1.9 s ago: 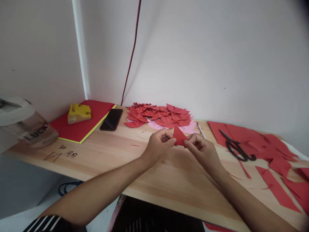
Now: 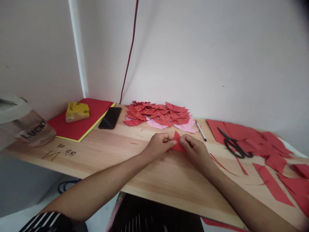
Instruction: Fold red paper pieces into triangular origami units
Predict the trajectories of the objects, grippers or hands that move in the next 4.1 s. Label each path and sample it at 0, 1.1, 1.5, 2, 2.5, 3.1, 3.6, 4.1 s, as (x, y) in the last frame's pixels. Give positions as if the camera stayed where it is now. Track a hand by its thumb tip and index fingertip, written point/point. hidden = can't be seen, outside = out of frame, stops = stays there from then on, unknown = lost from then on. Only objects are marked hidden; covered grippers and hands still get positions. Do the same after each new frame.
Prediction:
folded red paper triangle: (177, 142) (178, 141) (178, 140) (175, 139) (174, 138) (174, 136) (176, 140) (176, 139)
left hand: (178, 143)/(174, 145) (174, 147)/(171, 153) (174, 144)/(170, 150) (172, 142)/(168, 150) (170, 139)/(166, 147) (175, 142)/(174, 145) (180, 146)/(176, 149) (180, 145)/(174, 148)
right hand: (180, 139)/(182, 147) (174, 149)/(181, 154) (175, 148)/(183, 154) (177, 147)/(184, 155) (181, 138)/(183, 151) (176, 143)/(184, 151) (183, 138)/(179, 154) (185, 135)/(180, 150)

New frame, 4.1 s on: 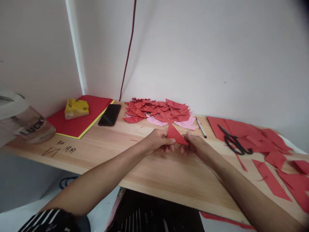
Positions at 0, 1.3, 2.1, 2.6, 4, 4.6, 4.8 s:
folded red paper triangle: (176, 136) (175, 132) (177, 136) (178, 135) (176, 148) (178, 141) (180, 137)
left hand: (180, 142)/(174, 145) (180, 139)/(176, 144) (176, 141)/(173, 148) (177, 142)/(173, 148) (175, 137)/(173, 143) (177, 133)/(172, 142) (178, 140)/(175, 144)
right hand: (186, 131)/(180, 147) (178, 138)/(178, 147) (175, 146)/(181, 152) (176, 143)/(180, 150) (174, 155)/(181, 161) (174, 148)/(180, 156) (175, 144)/(178, 151)

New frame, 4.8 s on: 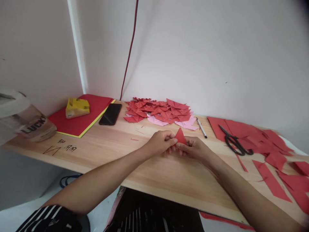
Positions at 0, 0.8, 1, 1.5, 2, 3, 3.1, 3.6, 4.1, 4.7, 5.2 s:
folded red paper triangle: (180, 137) (175, 145) (172, 145) (173, 150) (173, 148) (171, 144) (173, 145) (175, 148) (173, 146) (174, 145) (171, 140)
left hand: (179, 140)/(175, 144) (175, 137)/(172, 141) (173, 138)/(172, 140) (176, 141)/(173, 143) (176, 141)/(172, 141) (173, 137)/(171, 138) (174, 138)/(172, 140) (176, 139)/(176, 144) (173, 137)/(172, 142) (172, 136)/(171, 141) (169, 132)/(165, 137)
right hand: (175, 144)/(178, 151) (181, 136)/(184, 141) (179, 138)/(182, 144) (177, 141)/(181, 147) (177, 141)/(183, 147) (178, 141)/(184, 148) (179, 139)/(185, 148) (178, 138)/(181, 147) (177, 139)/(180, 148) (179, 141)/(183, 149) (178, 139)/(184, 151)

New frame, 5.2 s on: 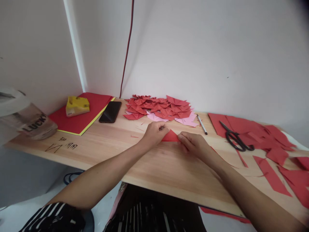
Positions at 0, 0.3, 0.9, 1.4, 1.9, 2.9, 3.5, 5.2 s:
folded red paper triangle: (171, 137) (170, 137) (175, 142) (178, 147) (184, 142) (176, 146) (176, 144) (167, 121)
left hand: (169, 129)/(164, 133) (169, 129)/(166, 133) (175, 136)/(173, 140) (179, 139)/(173, 146) (179, 143)/(173, 148) (176, 140)/(173, 142) (180, 136)/(174, 139) (174, 128)/(171, 127)
right hand: (178, 136)/(184, 148) (180, 135)/(182, 144) (178, 136)/(180, 142) (179, 135)/(182, 142) (184, 132)/(188, 139) (178, 136)/(183, 144) (181, 134)/(187, 141) unknown

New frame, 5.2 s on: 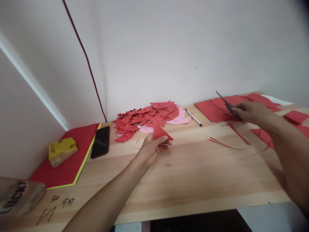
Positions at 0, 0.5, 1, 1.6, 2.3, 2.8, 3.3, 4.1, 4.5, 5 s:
folded red paper triangle: (160, 131) (153, 126) (150, 126) (152, 128) (152, 127) (153, 127) (158, 130) (160, 131) (164, 134) (165, 134)
left hand: (169, 137)/(166, 136) (162, 130)/(159, 129) (160, 128)/(157, 127) (163, 130)/(161, 130) (163, 130)/(161, 130) (164, 131)/(162, 131) (168, 133)/(167, 134) (160, 127)/(160, 129) (162, 129)/(161, 134) (163, 130)/(163, 134)

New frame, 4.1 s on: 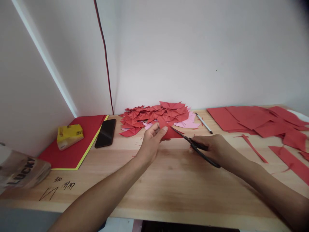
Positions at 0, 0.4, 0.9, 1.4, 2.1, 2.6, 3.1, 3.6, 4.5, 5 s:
folded red paper triangle: (168, 131) (172, 135) (173, 136) (175, 138) (176, 140) (176, 139) (179, 142) (179, 142) (181, 146) (179, 144)
black scissors: (194, 144) (193, 144) (195, 144) (194, 144) (194, 144) (194, 144) (194, 145) (194, 144) (194, 145) (239, 115)
left hand: (169, 127)/(169, 129) (171, 129)/(168, 135) (172, 131)/(171, 135) (174, 133)/(173, 135) (175, 135)/(175, 136) (173, 131)/(175, 141) (176, 135)/(181, 142) (176, 135)/(180, 142) (180, 138)/(182, 147) (176, 136)/(176, 144)
right hand: (188, 149)/(199, 153) (188, 149)/(197, 151) (188, 149)/(202, 152) (189, 149)/(199, 150) (189, 148)/(202, 152) (191, 148)/(200, 150) (189, 149)/(199, 151) (190, 148)/(199, 152) (190, 149)/(203, 152) (231, 116)/(237, 122)

